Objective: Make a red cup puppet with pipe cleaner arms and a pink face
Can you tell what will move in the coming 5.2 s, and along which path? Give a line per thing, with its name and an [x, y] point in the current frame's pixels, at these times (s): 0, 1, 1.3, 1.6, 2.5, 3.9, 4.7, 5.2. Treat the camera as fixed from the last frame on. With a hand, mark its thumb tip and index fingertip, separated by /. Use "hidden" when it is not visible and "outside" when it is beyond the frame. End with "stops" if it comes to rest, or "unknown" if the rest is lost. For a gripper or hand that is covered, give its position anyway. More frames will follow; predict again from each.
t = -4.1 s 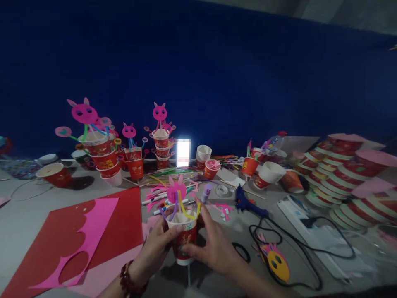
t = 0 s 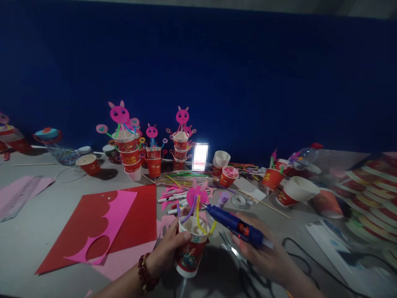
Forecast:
red cup puppet with pink face: [192, 248] [192, 252] [194, 254] [196, 260] [198, 255] [193, 250] [200, 239] [198, 235]
blue hot glue gun: [234, 225] [271, 215] [272, 217] stops
left hand: [190, 234]/[196, 208] [186, 233]/[202, 226] [187, 236]/[205, 226] [190, 245]/[206, 228] [192, 251]/[199, 215] [188, 240]/[198, 211] [190, 221]/[196, 206] [198, 262]/[196, 209]
right hand: [235, 236]/[237, 240] [276, 223]/[272, 213] unknown

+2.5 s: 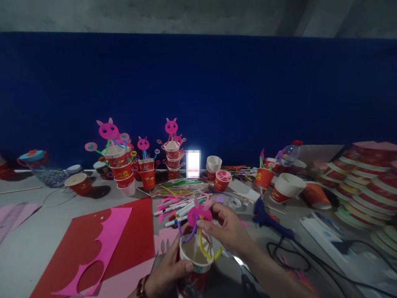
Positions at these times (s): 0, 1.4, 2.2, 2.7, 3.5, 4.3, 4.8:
red cup puppet with pink face: [195, 267] [190, 263] [197, 249] [195, 244] [191, 233] [187, 224] [152, 222]
black-handled scissors: [243, 267] [243, 267] [243, 267] [243, 267] [243, 267] [243, 267] [239, 258]
left hand: [189, 263]/[195, 224] [184, 252]/[194, 219] [186, 231]/[192, 215] [195, 274]/[192, 217] [184, 242]/[191, 228] [186, 231]/[185, 213] [153, 221]/[148, 206]
right hand: [197, 220]/[197, 218] [216, 213]/[216, 222] [205, 249]/[210, 212] [200, 261]/[205, 212] [201, 243]/[204, 221] [201, 236]/[199, 219] [240, 256]/[236, 254]

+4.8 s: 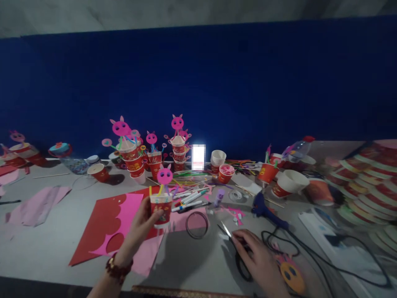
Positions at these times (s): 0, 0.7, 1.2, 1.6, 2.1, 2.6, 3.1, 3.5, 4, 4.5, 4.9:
red cup puppet with pink face: [161, 209] [149, 211] [154, 212] [152, 213] [152, 202] [159, 198] stops
black-handled scissors: [234, 241] [232, 231] [240, 243] [235, 237] [237, 228] [245, 237] stops
coil of silver wire: [197, 224] [197, 224] [197, 224] [197, 224] [197, 224] [200, 224] [224, 227] stops
light pink paper with oval cutouts: [186, 220] [186, 220] [186, 220] [186, 220] [186, 220] [186, 220] [193, 216] [195, 216] [193, 216] [189, 221] [188, 222]
left hand: [162, 207]/[158, 195] [145, 207]/[138, 197] [152, 207]/[143, 199] [151, 208]/[138, 200] [151, 200]/[144, 189] [157, 199]/[153, 188] [179, 227]/[185, 224] [184, 225]/[187, 228] [183, 230]/[192, 234] [182, 244]/[186, 243] [179, 243]/[187, 234]
right hand: [234, 240]/[232, 238] [224, 240]/[219, 234] [206, 239]/[198, 238] [233, 250]/[226, 244] [239, 242]/[229, 236] [207, 241]/[197, 237] [231, 244]/[223, 241] [215, 234]/[215, 218] [209, 239]/[198, 232] [199, 243]/[197, 246] [198, 241]/[196, 243]

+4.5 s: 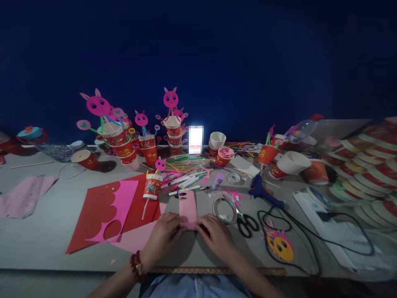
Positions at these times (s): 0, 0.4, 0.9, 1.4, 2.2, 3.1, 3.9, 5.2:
light pink paper with oval cutouts: [187, 209] [187, 211] [187, 210] [188, 211] [188, 211] [191, 211] [195, 225] [200, 225]
left hand: [180, 227]/[185, 226] [177, 227]/[185, 219] [177, 238]/[187, 229] [178, 239]/[187, 230] [180, 252]/[187, 231] [184, 212]/[188, 213] [191, 204]/[193, 209] [196, 212]/[194, 216]
right hand: [197, 226]/[196, 229] [196, 223]/[194, 225] [198, 224]/[194, 220] [198, 223]/[194, 222] [203, 242]/[193, 232] [200, 218]/[198, 221] [208, 211]/[201, 208] [204, 213]/[204, 217]

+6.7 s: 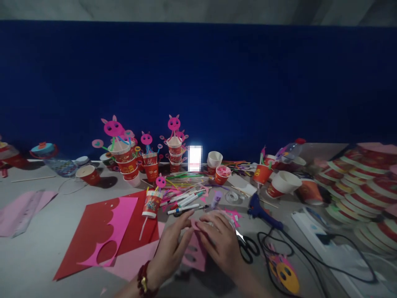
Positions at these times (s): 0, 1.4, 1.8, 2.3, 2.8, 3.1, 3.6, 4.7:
black-handled scissors: [244, 241] [244, 241] [244, 241] [244, 241] [244, 241] [244, 241] [242, 236] [264, 242]
light pink paper with oval cutouts: [195, 247] [198, 236] [197, 238] [191, 242] [187, 244] stops
small light pink paper piece: hidden hidden hidden [210, 229] [213, 229] [203, 229] [196, 224] [192, 221]
left hand: [191, 229]/[193, 211] [191, 230]/[196, 232] [194, 229]/[195, 233] [189, 228]/[192, 233] [187, 223]/[188, 214] [202, 233]/[197, 243] [197, 225]/[192, 230] [193, 219]/[192, 219]
right hand: [202, 230]/[194, 224] [202, 223]/[206, 237] [205, 223]/[209, 237] [210, 216]/[212, 228] [213, 220]/[213, 224] [214, 220]/[211, 224] [229, 227]/[229, 228] [271, 256]/[269, 248]

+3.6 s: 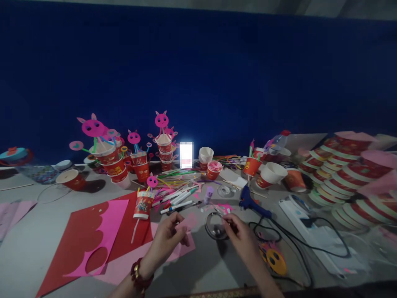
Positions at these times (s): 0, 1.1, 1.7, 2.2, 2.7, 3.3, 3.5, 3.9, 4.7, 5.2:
black-handled scissors: [233, 229] [254, 233] [208, 231] [200, 231] [198, 235] [197, 234] [197, 234] [198, 235] [198, 239] [198, 239]
small light pink paper piece: [188, 223] [184, 220] [187, 221] [184, 221] [185, 221] [186, 222] [186, 222] [184, 221] [180, 224] [181, 228]
left hand: [189, 224]/[185, 228] [185, 218]/[184, 218] [189, 220]/[187, 225] [186, 219]/[187, 225] [186, 220]/[187, 222] [188, 222]/[188, 225] [187, 221]/[187, 224] [185, 222]/[182, 222] [178, 223]/[177, 223] [180, 225]/[180, 227]
right hand: [222, 221]/[221, 222] [261, 245]/[259, 238] [213, 242]/[207, 238] [203, 243]/[202, 237] [202, 249]/[201, 246] [200, 247]/[203, 247] [200, 247]/[204, 248] [198, 247]/[206, 250] [199, 249]/[209, 252] [200, 254]/[207, 251]

